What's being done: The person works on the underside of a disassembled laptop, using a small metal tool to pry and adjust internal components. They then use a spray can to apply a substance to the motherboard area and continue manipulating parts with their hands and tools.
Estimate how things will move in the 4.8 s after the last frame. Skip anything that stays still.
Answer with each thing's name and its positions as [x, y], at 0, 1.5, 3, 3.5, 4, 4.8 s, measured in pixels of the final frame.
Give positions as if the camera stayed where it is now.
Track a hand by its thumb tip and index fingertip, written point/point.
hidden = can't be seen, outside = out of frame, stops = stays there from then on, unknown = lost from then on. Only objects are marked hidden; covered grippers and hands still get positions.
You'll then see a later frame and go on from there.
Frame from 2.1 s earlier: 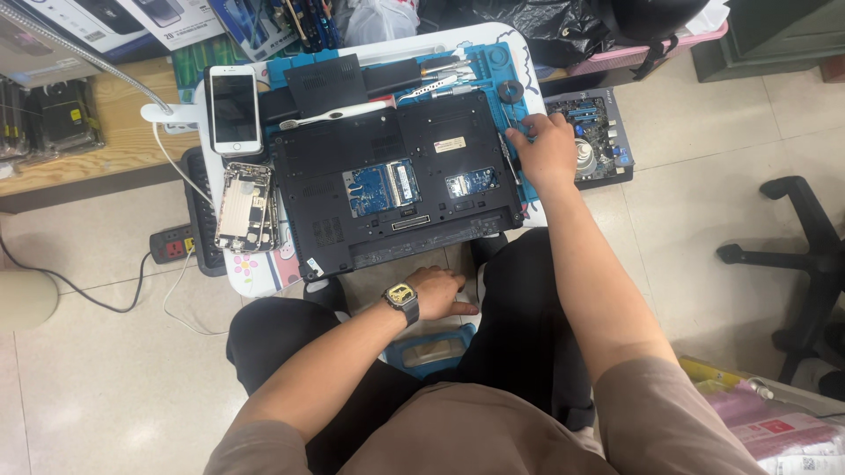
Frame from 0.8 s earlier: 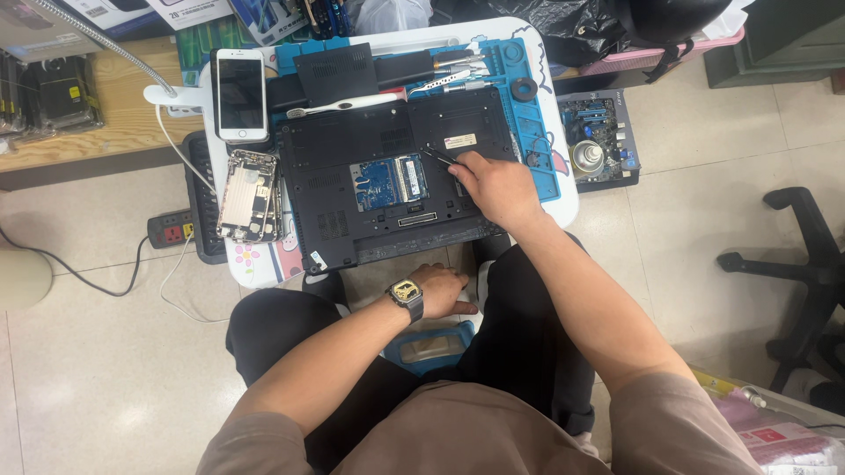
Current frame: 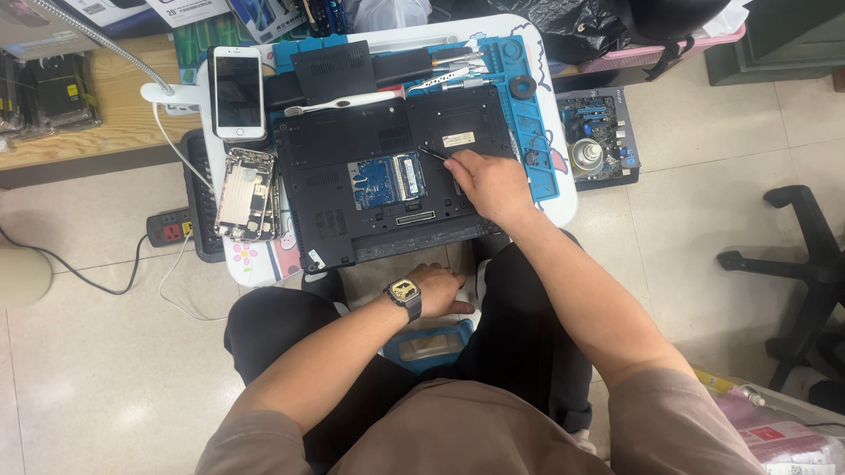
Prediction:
black tweezers: [434, 154] [431, 158] [432, 157] [437, 160] [450, 164] [460, 162]
left hand: [475, 313]/[457, 290] [472, 312]/[454, 291] [471, 311]/[454, 288] [489, 300]/[480, 284] [423, 170]/[413, 150] [417, 166]/[417, 147]

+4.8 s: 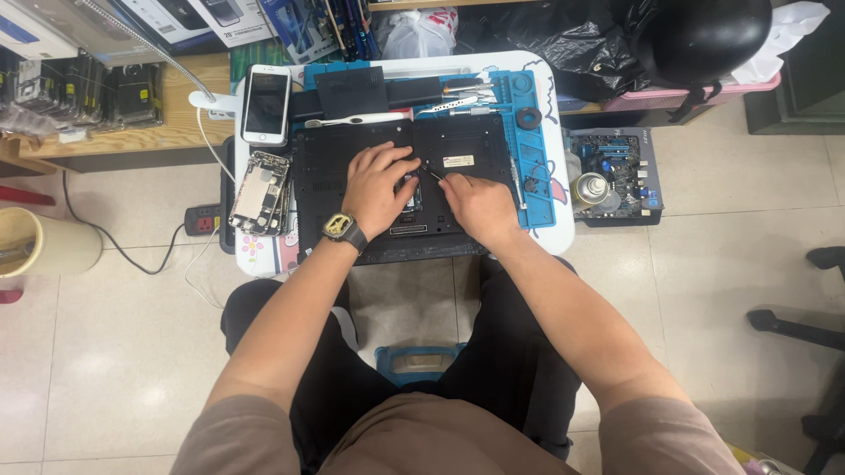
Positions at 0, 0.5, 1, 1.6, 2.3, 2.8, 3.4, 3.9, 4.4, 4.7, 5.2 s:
black tweezers: [433, 174] [429, 172] [431, 170] [536, 156] [516, 166] [507, 167] stops
silver precision screwdriver: [518, 183] [518, 183] [518, 183] [518, 183] [518, 183] [523, 196] [528, 179] [447, 123] [429, 133] stops
right hand: [444, 186]/[450, 183] [436, 196]/[442, 194] [445, 188]/[451, 187] [536, 167]/[548, 168] [527, 199]/[529, 197] [526, 214]/[528, 211] [518, 188]/[517, 171] [443, 114]/[432, 127] [419, 129]/[421, 143] stops

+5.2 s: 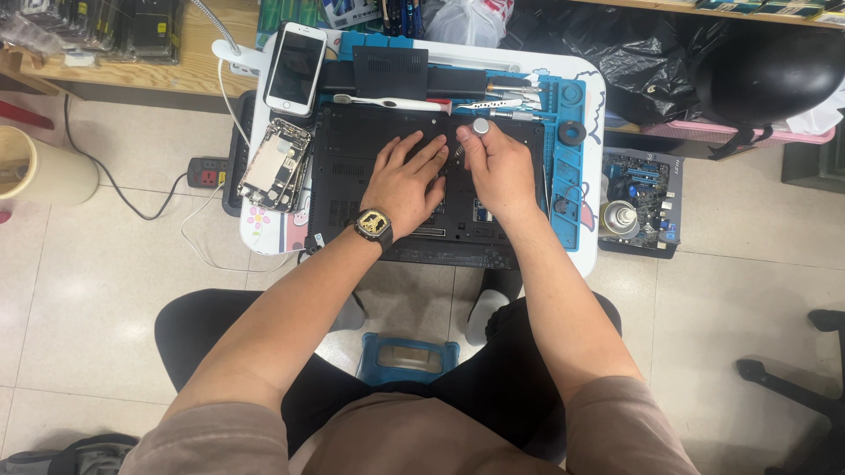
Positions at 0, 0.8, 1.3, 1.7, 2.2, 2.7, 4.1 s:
silver precision screwdriver: [473, 135] [475, 142] [482, 141] [470, 139] [472, 143] [480, 150] [451, 160]
right hand: [468, 128]/[463, 144] [459, 149]/[459, 139] [454, 147]/[462, 142] [446, 152]/[452, 141] [451, 156]/[454, 150] [450, 158]/[450, 151] [458, 166]/[457, 156]

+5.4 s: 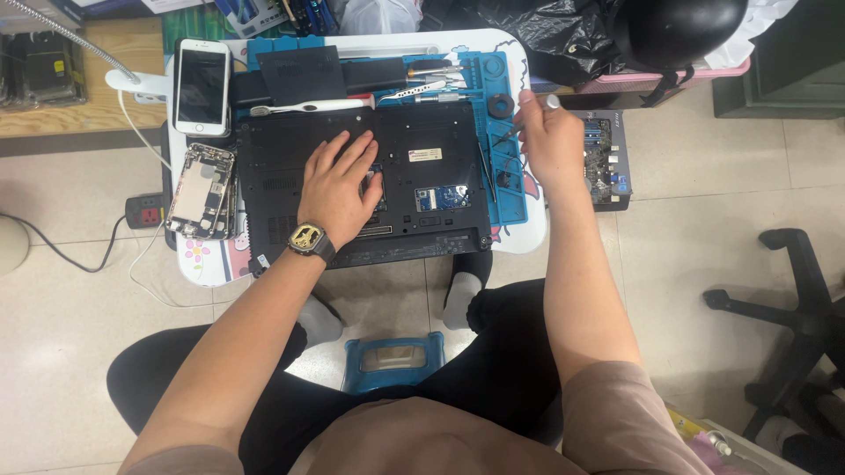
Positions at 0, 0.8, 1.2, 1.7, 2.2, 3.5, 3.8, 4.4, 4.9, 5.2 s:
silver precision screwdriver: [531, 119] [519, 124] [518, 125] [524, 125] [519, 126] stops
right hand: [528, 92]/[517, 129] [513, 104]/[510, 127] [510, 105]/[507, 128] [518, 101]/[515, 124] [511, 108]/[510, 130] [508, 107]/[509, 126] [502, 109]/[510, 122] stops

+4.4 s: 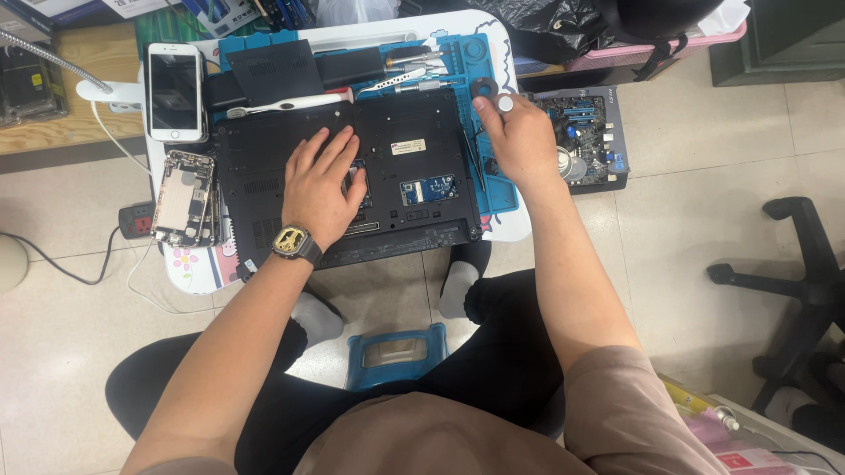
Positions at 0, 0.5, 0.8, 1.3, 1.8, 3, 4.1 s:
left hand: [362, 170]/[355, 141] [362, 170]/[355, 140] [362, 170]/[355, 141] [361, 170]/[355, 140] [362, 170]/[355, 141] [361, 170]/[354, 140] [355, 168]/[330, 131]
right hand: [478, 100]/[492, 111] [479, 99]/[491, 111] [481, 97]/[493, 111] [479, 97]/[492, 109] [480, 97]/[491, 112] [484, 126]/[486, 119] [481, 122]/[480, 108]

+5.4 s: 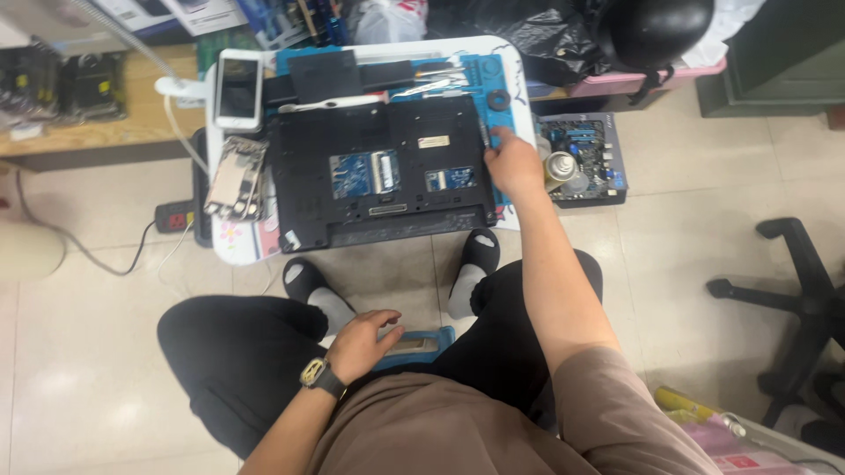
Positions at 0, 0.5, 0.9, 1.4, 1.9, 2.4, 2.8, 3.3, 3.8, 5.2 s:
silver precision screwdriver: [486, 139] [519, 186] [516, 244] [522, 245] [516, 149] [495, 126] [463, 125] [373, 79] [360, 82] [352, 84]
blue plastic stool: [412, 347] [412, 347] [412, 347] [412, 347] [410, 330] [407, 304] [393, 299] stops
left hand: [401, 326]/[399, 314] [384, 312]/[383, 297] [362, 225]/[373, 233] [364, 225]/[367, 238] [454, 351]/[438, 337] [437, 298]/[429, 301] [398, 228]/[397, 229] [374, 199]/[345, 156] [384, 192]/[344, 145] [385, 190]/[350, 141]
right hand: [491, 149]/[494, 131] [513, 203]/[502, 182] [502, 247]/[505, 240] [513, 248]/[514, 239] [510, 164]/[509, 155] [494, 139]/[490, 122] [452, 115]/[456, 119] [352, 83]/[361, 90] [344, 78]/[352, 84] [344, 90]/[350, 92]

